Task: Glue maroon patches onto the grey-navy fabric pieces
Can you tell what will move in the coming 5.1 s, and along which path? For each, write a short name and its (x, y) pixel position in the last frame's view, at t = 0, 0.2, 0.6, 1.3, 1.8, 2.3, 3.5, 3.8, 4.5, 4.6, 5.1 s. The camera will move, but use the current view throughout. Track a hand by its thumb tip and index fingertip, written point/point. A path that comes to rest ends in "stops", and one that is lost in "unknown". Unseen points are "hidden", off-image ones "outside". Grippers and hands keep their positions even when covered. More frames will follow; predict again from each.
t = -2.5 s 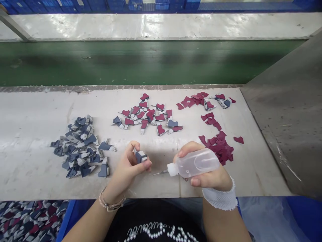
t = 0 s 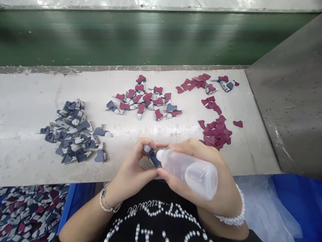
clear plastic glue bottle: (189, 173) (189, 179) (194, 179) (193, 181) (192, 181) (194, 189) (197, 181) (196, 179) (202, 144) (186, 137) (171, 129)
grey-navy piece: (153, 156) (153, 155) (154, 158) (154, 159) (153, 157) (154, 157) (153, 155) (153, 155) (145, 154) (145, 152) (149, 150)
left hand: (165, 168)/(155, 152) (166, 171)/(158, 153) (166, 169)/(156, 153) (165, 170)/(157, 153) (166, 172)/(157, 153) (164, 169)/(155, 152) (159, 163)/(154, 150) (160, 164)/(155, 150) (159, 165)/(146, 149) (157, 165)/(145, 148) (152, 155)/(150, 148)
right hand: (159, 173)/(169, 165) (157, 181)/(167, 171) (161, 182)/(172, 165) (160, 180)/(171, 163) (159, 181)/(172, 170) (160, 189)/(173, 176) (167, 175)/(176, 167) (165, 178)/(176, 166) (184, 161)/(184, 133) (181, 160)/(177, 131) (172, 134)/(168, 118)

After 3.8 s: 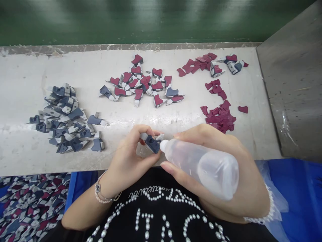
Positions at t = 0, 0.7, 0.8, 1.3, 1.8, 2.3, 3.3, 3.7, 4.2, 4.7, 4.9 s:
clear plastic glue bottle: (201, 166) (207, 130) (188, 125) (170, 118) (163, 116) stops
grey-navy piece: (152, 143) (144, 141) (143, 140) (149, 138) (154, 146) (155, 142) (156, 145) (155, 147) (157, 156) (151, 150) (150, 148)
maroon patch: (204, 110) (204, 110) (204, 110) (204, 110) (202, 108) (175, 146) (158, 149) (156, 150) (160, 159) (152, 150) (152, 148)
left hand: (159, 151)/(154, 137) (159, 153)/(144, 137) (157, 152)/(144, 136) (151, 143)/(149, 136) (155, 151)/(152, 144) (160, 148)/(153, 143) (157, 150)/(154, 145) (158, 152)/(156, 147) (162, 163)/(157, 155) (156, 155)/(151, 148) (155, 153)/(149, 147)
right hand: (166, 165)/(177, 152) (186, 147)/(187, 116) (183, 146)/(179, 115) (172, 120)/(168, 104) (204, 111)/(198, 108) (180, 152)/(176, 153) (161, 149)/(168, 148) (160, 150)/(168, 143) (163, 155)/(167, 153) (158, 152)/(160, 150) (159, 150)/(158, 149)

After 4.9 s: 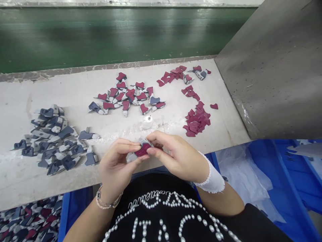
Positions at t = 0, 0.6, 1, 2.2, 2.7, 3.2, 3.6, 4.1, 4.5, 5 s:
clear plastic glue bottle: (151, 122) (151, 122) (151, 122) (147, 122) (184, 127) (181, 137) (178, 145) (181, 149) (180, 151) (179, 156)
grey-navy piece: (141, 151) (140, 150) (139, 151) (119, 90) stops
grey-navy piece: (94, 107) (94, 107) (94, 107) (88, 106) (136, 135) (144, 138) (145, 145) (146, 148) stops
left hand: (146, 155)/(139, 150) (144, 156)/(140, 153) (145, 157)/(140, 154) (87, 113)/(96, 113) (135, 124)/(136, 123) (151, 144)/(142, 127) (154, 151)/(146, 139) (156, 153)/(146, 141) (154, 154)/(146, 143) (150, 157)/(145, 143)
right hand: (148, 150)/(148, 149) (140, 152)/(145, 158) (140, 155)/(138, 154) (144, 130)/(141, 121) (182, 141)/(173, 118) unknown

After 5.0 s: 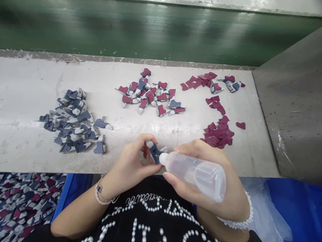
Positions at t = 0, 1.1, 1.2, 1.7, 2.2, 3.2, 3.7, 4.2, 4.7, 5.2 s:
clear plastic glue bottle: (195, 174) (199, 178) (198, 181) (199, 179) (204, 178) (208, 173) (211, 143) (164, 128) (161, 129) (161, 129)
grey-navy piece: (155, 153) (156, 153) (155, 152) (155, 150) (156, 150) (158, 151) (140, 146) (138, 143) (146, 151) (148, 160)
left hand: (159, 163)/(157, 147) (157, 162)/(156, 145) (157, 161)/(156, 144) (157, 159)/(155, 144) (159, 157)/(156, 144) (162, 160)/(157, 145) (155, 156)/(142, 143) (147, 149)/(139, 141) (153, 155)/(147, 148) (164, 169)/(153, 155)
right hand: (165, 174)/(182, 167) (168, 177)/(182, 171) (168, 180)/(180, 173) (168, 178)/(181, 171) (171, 174)/(183, 168) (171, 167)/(185, 159) (210, 141)/(196, 134) (158, 134)/(159, 119) (209, 126)/(210, 122) (208, 129)/(205, 126)

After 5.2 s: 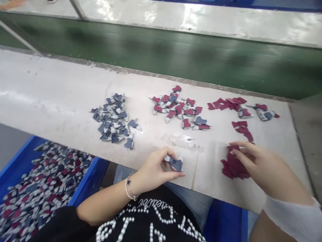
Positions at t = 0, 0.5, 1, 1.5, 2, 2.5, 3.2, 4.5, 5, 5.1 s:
clear plastic glue bottle: (183, 141) (183, 141) (183, 141) (183, 141) (183, 141) (183, 141) (183, 141) (211, 157) (240, 184) (234, 185)
grey-navy piece: (175, 163) (173, 159) (178, 161) (181, 168) (183, 173) (181, 171) (180, 173) (153, 104) stops
grey-navy piece: (134, 124) (134, 124) (134, 124) (134, 124) (134, 124) (134, 124) (134, 124) (144, 120) (177, 163) (178, 165)
maroon patch: (233, 149) (186, 171) (182, 163) (183, 170) (186, 177) (183, 174) (181, 178) (153, 103) stops
left hand: (185, 177)/(175, 161) (178, 165)/(172, 157) (183, 167)/(180, 160) (186, 179)/(184, 170) (189, 188)/(187, 175) (187, 182)/(183, 170) (189, 186)/(178, 177) (146, 125)/(149, 120) (185, 179)/(180, 161) (186, 181)/(181, 163)
right hand: (233, 151)/(229, 148) (188, 167)/(187, 170) (187, 164)/(190, 168) (189, 168)/(192, 169) (191, 171)/(188, 174) (191, 174)/(184, 167) (196, 182)/(181, 174) (213, 163)/(208, 143) (218, 188)/(226, 167) (207, 185)/(223, 169)

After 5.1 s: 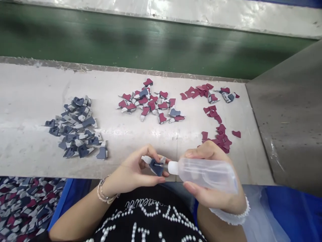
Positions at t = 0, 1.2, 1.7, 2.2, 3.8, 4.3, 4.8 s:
clear plastic glue bottle: (205, 174) (193, 185) (194, 188) (204, 187) (220, 184) (223, 205) (228, 237)
grey-navy piece: (155, 166) (154, 167) (156, 167) (155, 168) hidden (147, 170) (149, 188)
right hand: (180, 183)/(192, 164) (168, 191)/(184, 182) (169, 192)/(183, 183) (178, 188)/(190, 181) (171, 174)/(170, 156) unknown

